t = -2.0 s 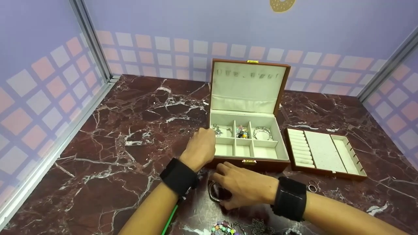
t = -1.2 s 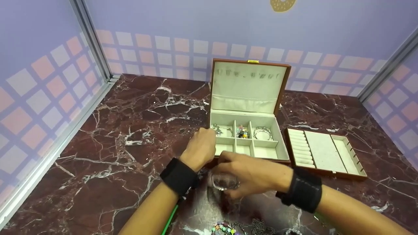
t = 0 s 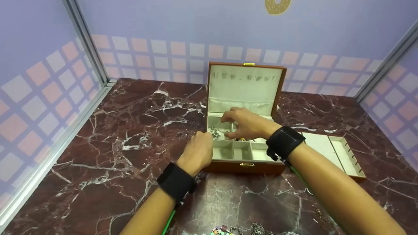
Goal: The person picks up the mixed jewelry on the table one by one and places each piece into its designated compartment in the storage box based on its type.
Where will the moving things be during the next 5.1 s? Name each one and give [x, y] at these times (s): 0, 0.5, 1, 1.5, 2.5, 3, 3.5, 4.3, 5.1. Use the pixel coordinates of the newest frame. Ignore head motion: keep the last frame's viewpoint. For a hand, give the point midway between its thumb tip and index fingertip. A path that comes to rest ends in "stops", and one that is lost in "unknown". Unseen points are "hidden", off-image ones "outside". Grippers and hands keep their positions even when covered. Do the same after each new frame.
silver bangle: [228, 128] [220, 128] hidden hidden [220, 134] stops
colorful bead bracelet: [223, 231] [223, 231] [223, 231] [223, 231] [223, 231] outside [225, 233] [229, 179] [221, 140]
right hand: [221, 128] [216, 130] [216, 135] [217, 133] outside [224, 234] [226, 226] [230, 175] [225, 137]

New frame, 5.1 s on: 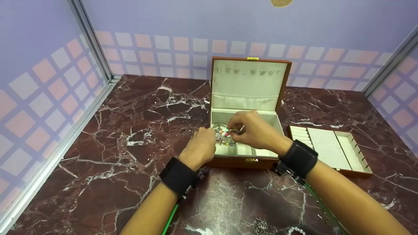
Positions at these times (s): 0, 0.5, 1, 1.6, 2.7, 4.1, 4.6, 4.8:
colorful bead bracelet: [225, 136] [221, 146] [222, 148] stops
dark metal chain: [262, 226] [262, 226] [262, 226] [262, 226] [260, 227] [251, 200] [248, 169] [250, 158]
right hand: [228, 132] [224, 143] [221, 143] [227, 146] [257, 226] [253, 194] [250, 166] [251, 150]

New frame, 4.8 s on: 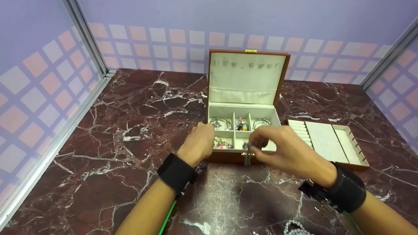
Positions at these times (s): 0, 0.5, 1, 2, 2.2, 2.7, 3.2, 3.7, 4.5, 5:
dark metal chain: [248, 153] [247, 136] [245, 141] stops
right hand: [249, 144] [245, 128] [241, 136] [240, 140] [243, 143] [246, 169] [249, 211] outside outside outside

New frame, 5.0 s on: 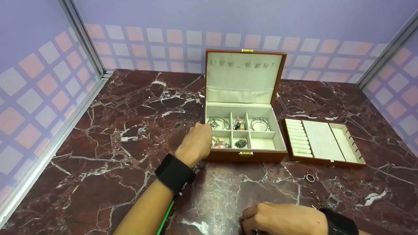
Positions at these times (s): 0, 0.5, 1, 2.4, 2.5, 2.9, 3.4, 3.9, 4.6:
silver charm chain: [256, 232] [253, 230] [243, 212] [253, 140] [253, 139] [252, 121] [245, 130] [244, 136] [241, 141]
right hand: outside outside [251, 220] [252, 137] [252, 133] [250, 116] [243, 123] [240, 136] [238, 141]

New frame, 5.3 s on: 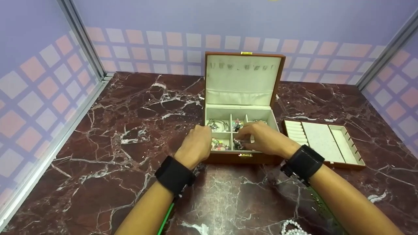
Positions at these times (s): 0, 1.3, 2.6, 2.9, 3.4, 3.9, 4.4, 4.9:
white pearl necklace: hidden hidden [299, 227] [299, 219] [300, 219] [301, 220] [308, 210] [319, 196]
white pearl necklace: hidden hidden [288, 227] [284, 219] [287, 221] [287, 222] [287, 215] [298, 210]
right hand: [236, 140] [286, 213] [302, 221] [306, 212] [297, 217] [301, 209] [312, 187] [337, 168]

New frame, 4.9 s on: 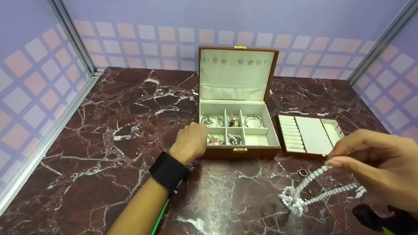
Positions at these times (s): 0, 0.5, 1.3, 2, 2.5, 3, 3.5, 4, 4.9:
white pearl necklace: [312, 187] [306, 183] [282, 158] [277, 141] [260, 143] [243, 118] [245, 124] [253, 132] [248, 122]
white pearl necklace: [292, 202] [287, 207] [277, 210] stops
left hand: [197, 137] [200, 135] [269, 161] [256, 164] [242, 135] [222, 88] [243, 101] [252, 126] [240, 119]
right hand: [330, 159] [326, 152] [301, 123] [295, 100] [282, 111] [262, 136] [252, 135] [256, 124] [256, 113]

